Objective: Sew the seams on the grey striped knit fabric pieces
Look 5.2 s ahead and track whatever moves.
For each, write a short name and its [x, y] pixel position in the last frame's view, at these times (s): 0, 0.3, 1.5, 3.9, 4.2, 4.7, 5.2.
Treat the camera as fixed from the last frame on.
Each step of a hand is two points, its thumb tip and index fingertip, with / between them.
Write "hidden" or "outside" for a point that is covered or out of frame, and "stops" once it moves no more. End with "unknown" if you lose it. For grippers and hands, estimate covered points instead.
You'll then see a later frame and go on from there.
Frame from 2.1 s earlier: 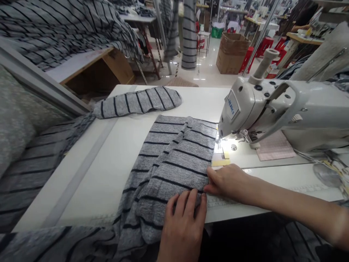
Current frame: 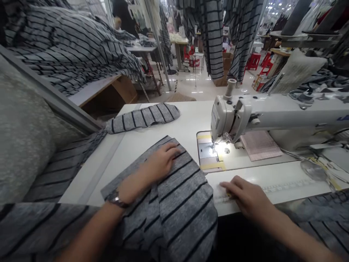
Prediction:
grey striped knit garment: [174, 193] [172, 194] [197, 190] [200, 210] [209, 192] [237, 178] [238, 173]
left hand: [171, 159]/[181, 155] [157, 162]/[167, 162] [176, 160]/[182, 160] [190, 179]/[186, 174] [199, 158]/[201, 161] [211, 161]/[215, 157] [216, 154]/[215, 151]
right hand: [235, 190]/[222, 186] [217, 205]/[203, 190] [250, 219]/[228, 197] [257, 198]/[261, 203] [242, 179]/[247, 186] [254, 149]/[253, 148] [252, 142]/[253, 144]

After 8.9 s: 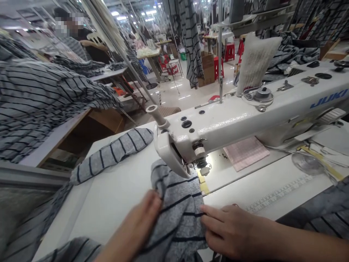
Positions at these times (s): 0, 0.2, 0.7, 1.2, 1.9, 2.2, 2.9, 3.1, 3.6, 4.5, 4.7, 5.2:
grey striped knit garment: [177, 211] [175, 214] [164, 208] [165, 206] [157, 203] [160, 201] [155, 189] [153, 185] [150, 179] [151, 189] [150, 186] [146, 179]
small thread snips: [217, 256] [218, 258] hidden hidden hidden hidden hidden hidden [204, 200] [212, 191] [213, 190] hidden
left hand: [156, 199]/[153, 205] [156, 205]/[155, 206] [191, 232]/[200, 205] [194, 217]/[198, 202] [193, 213]/[204, 202] [191, 222]/[205, 213] [189, 207]/[200, 197] [188, 200]/[198, 189] [184, 181]/[187, 178] [191, 192]/[199, 190] [188, 190]/[197, 187] [184, 181]/[192, 177]
right hand: [214, 239]/[213, 236] [215, 242]/[213, 237] [220, 250]/[219, 240] [219, 258]/[214, 243] [213, 237]/[209, 233] unknown

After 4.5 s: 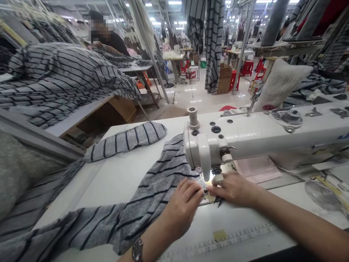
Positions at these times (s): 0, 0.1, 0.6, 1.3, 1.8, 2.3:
grey striped knit garment: [161, 183] [160, 180] [158, 173] [161, 179] [164, 170] [163, 168]
left hand: [198, 196]/[206, 196] [196, 193]/[205, 192] [194, 183]/[201, 181] [194, 186]/[201, 182] [190, 186]/[200, 179] [185, 191]/[193, 183]
right hand: [214, 192]/[208, 188] [212, 191]/[209, 189] [215, 185]/[208, 185] [217, 172]/[215, 175] [218, 184]/[214, 186] [223, 189]/[212, 186]

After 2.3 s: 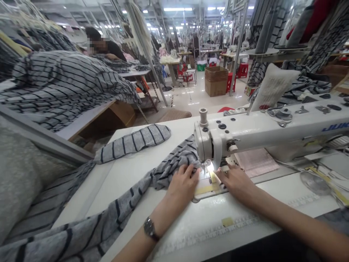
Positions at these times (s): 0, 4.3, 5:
grey striped knit garment: [172, 164] [171, 208] [168, 203]
left hand: [193, 184]/[200, 176] [157, 222]/[154, 199] [202, 191]/[203, 178]

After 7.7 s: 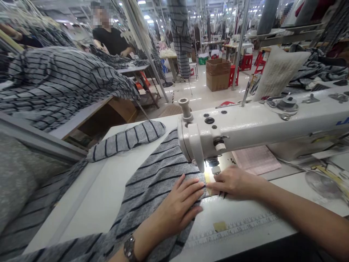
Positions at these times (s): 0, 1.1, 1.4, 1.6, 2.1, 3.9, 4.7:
grey striped knit garment: [155, 182] [138, 216] [146, 227] [155, 232] [163, 240] [171, 211] [175, 212]
left hand: [200, 205]/[207, 192] [159, 232]/[172, 242] [179, 196]/[185, 188] [188, 193]/[190, 177] [182, 174]/[188, 177] [183, 180]/[178, 184] [177, 169]/[181, 170]
right hand: [217, 188]/[209, 187] [223, 183]/[215, 185] [216, 240]/[200, 234] outside/[202, 248] outside [198, 202]/[197, 187] [198, 203]/[202, 191]

